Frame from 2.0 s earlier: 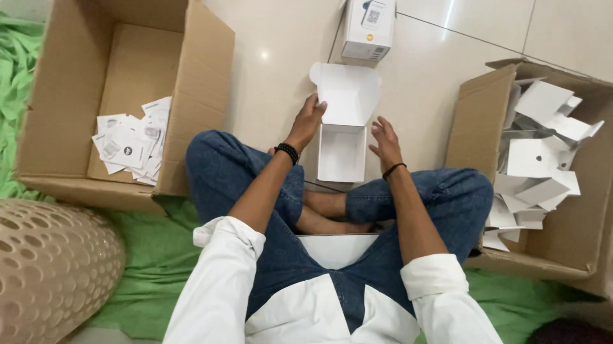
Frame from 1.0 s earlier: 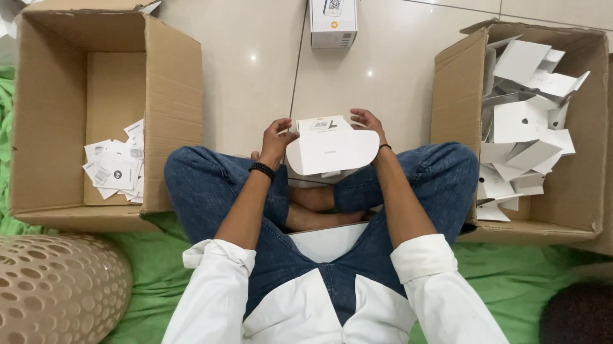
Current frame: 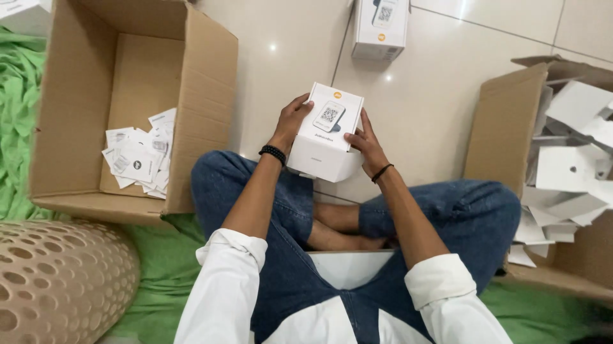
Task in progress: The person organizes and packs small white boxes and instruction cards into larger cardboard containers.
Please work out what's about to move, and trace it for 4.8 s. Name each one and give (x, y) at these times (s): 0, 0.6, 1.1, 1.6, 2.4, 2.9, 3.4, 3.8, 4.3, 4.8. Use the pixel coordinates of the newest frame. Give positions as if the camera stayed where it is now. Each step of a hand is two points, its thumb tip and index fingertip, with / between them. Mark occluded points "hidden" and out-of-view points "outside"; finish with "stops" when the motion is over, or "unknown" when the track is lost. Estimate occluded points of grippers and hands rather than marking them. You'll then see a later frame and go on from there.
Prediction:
small white product box: (326, 132) outside outside stops
small white product box: (380, 27) (380, 27) (380, 27) (376, 62) (377, 154) (356, 156) (367, 155) (366, 151) (365, 161) (351, 162)
left hand: (311, 101)/(311, 95) (273, 131)/(272, 86) (265, 122)/(275, 83) (272, 125)/(270, 79) (345, 162)/(335, 141) (330, 159)/(322, 170) (337, 148)/(335, 165) (341, 139)/(342, 153) (333, 138)/(350, 136) (320, 107)/(337, 103)
right hand: (342, 135)/(359, 108) outside outside (362, 100)/(395, 60) (388, 167)/(412, 143) (383, 163)/(388, 156) (408, 153)/(400, 153) (396, 160)/(392, 153) (360, 201)/(355, 186) (362, 195)/(364, 192)

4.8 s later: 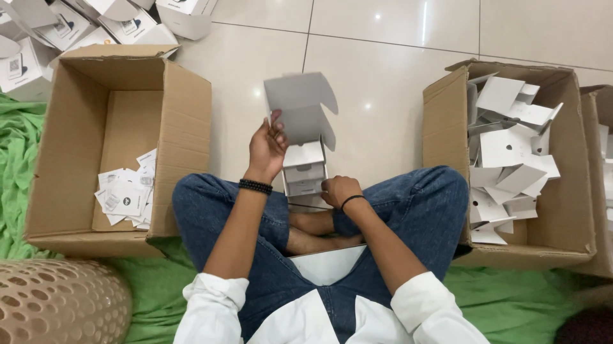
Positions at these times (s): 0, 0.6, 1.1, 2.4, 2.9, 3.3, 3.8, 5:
small white product box: (304, 161) (308, 150) (304, 144) (320, 136) (320, 136) (320, 136) (320, 136) (325, 133)
flat white cardboard insert with hole: (305, 159) (305, 159) (307, 152) (541, 189) (543, 183) (525, 189) (505, 207) (505, 207)
folded white cardboard insert: hidden hidden hidden (520, 157) (474, 148) (477, 138) (597, 200) hidden
left hand: (266, 117)/(281, 113) (295, 147)/(292, 141) (295, 151)/(280, 145) (505, 152)/(510, 118) (469, 145)/(478, 150) (469, 130)/(488, 137) (565, 196)/(582, 182) (309, 138)/(306, 129)
right hand: (322, 190)/(326, 189) (328, 167)/(331, 159) (317, 156)/(325, 135) (561, 192)/(572, 184) (552, 175)/(551, 163) (558, 222)/(570, 217) (594, 220)/(590, 210) (333, 139)/(331, 131)

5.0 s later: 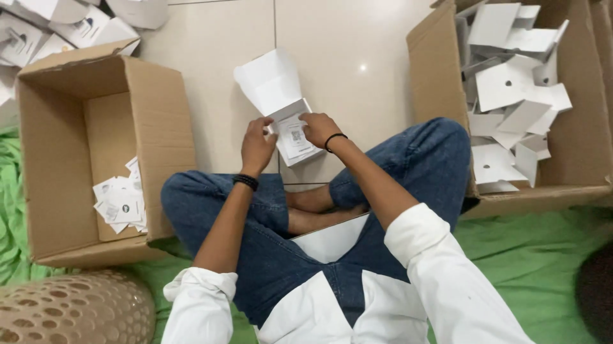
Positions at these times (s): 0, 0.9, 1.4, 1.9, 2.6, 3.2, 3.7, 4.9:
small white product box: (289, 122) (295, 117) (294, 115) (260, 120) (260, 120) (260, 120) (260, 120) (270, 123)
white instruction card with QR code: (296, 138) (297, 128) (290, 127) (296, 130) (318, 123) (282, 131) (197, 147) (95, 206)
white instruction card with round logo: hidden hidden hidden hidden (264, 135) (264, 113) hidden hidden
left hand: (275, 131)/(271, 122) (294, 148)/(280, 132) (292, 147)/(280, 133) (283, 137)/(288, 134) (259, 135)/(253, 131) (270, 129)/(266, 122) (189, 146)/(190, 143) (239, 103)/(237, 96)
right hand: (302, 126)/(299, 117) (300, 136)/(309, 120) (292, 138)/(298, 125) (298, 131)/(300, 119) (318, 121)/(318, 114) (295, 126)/(295, 116) (212, 141)/(205, 130) (312, 124)/(314, 109)

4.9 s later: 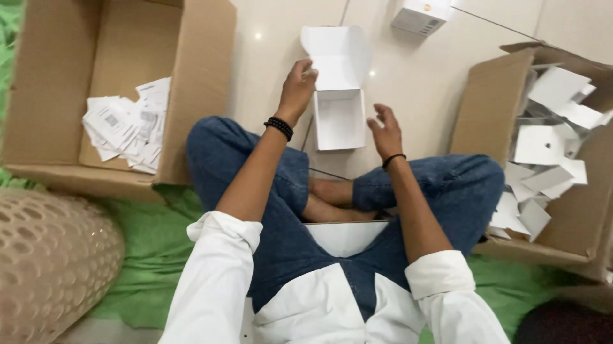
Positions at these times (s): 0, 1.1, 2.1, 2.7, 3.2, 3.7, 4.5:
small white product box: (338, 103) (347, 99) (339, 150) (326, 115) (303, 43) outside outside
left hand: (314, 70)/(310, 61) (319, 94)/(320, 85) (329, 117)/(316, 116) (309, 82)/(301, 82) (278, 115)/(270, 77) (275, 103)/(280, 82) (287, 120)/(280, 74)
right hand: (368, 120)/(375, 106) (383, 86)/(377, 76) (360, 119)/(361, 113) (351, 115)/(354, 106) (323, 44)/(318, 49) outside (590, 70)/(570, 62)

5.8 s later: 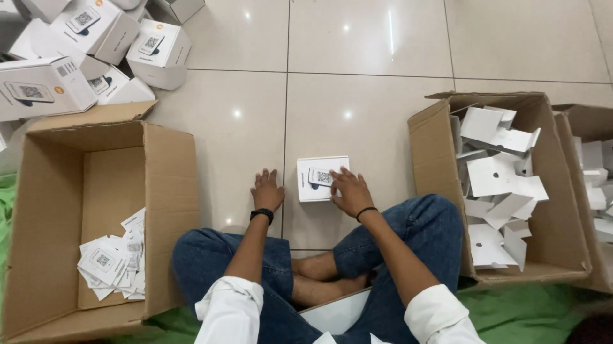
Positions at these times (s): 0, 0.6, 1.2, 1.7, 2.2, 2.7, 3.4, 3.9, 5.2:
small white product box: (322, 179) (312, 185) (306, 191) (317, 190) (306, 191) (302, 187) (311, 185) (317, 187) (302, 191)
left hand: (284, 190)/(273, 170) (300, 200)/(281, 184) (279, 195)/(277, 195) (297, 203)/(286, 201) (286, 203)/(283, 201) (287, 201)/(292, 192) (308, 191)/(317, 185) (312, 155)/(317, 145) (292, 208)/(288, 205)
right hand: (333, 198)/(335, 193) (331, 202)/(343, 180) (322, 206)/(329, 192) (335, 192)/(339, 179) (336, 190)/(342, 172) (337, 183)/(344, 170) (317, 215)/(320, 209) (320, 221)/(320, 214) (320, 207)/(322, 185)

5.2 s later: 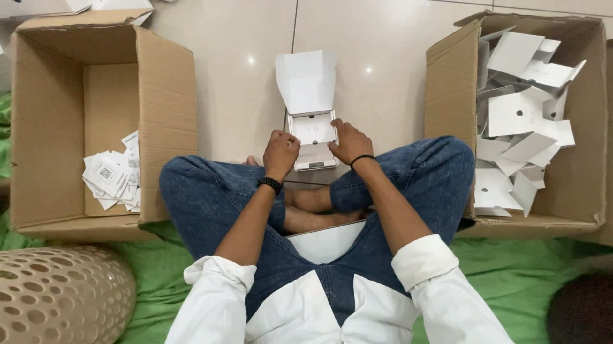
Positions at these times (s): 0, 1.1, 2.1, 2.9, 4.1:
small white product box: (311, 126) (315, 135) (315, 124) (319, 122) (397, 135)
flat white cardboard insert with hole: (312, 131) (313, 133) (437, 80) (514, 89) (514, 89)
folded white cardboard insert: hidden hidden (324, 138) (315, 132) outside
left hand: (298, 142)/(295, 140) (300, 162)/(292, 137) (316, 151)/(315, 138) (296, 135)/(289, 117) outside
right hand: (328, 145)/(334, 122) (323, 147)/(326, 112) (456, 94)/(430, 79) (319, 149)/(315, 136) outside

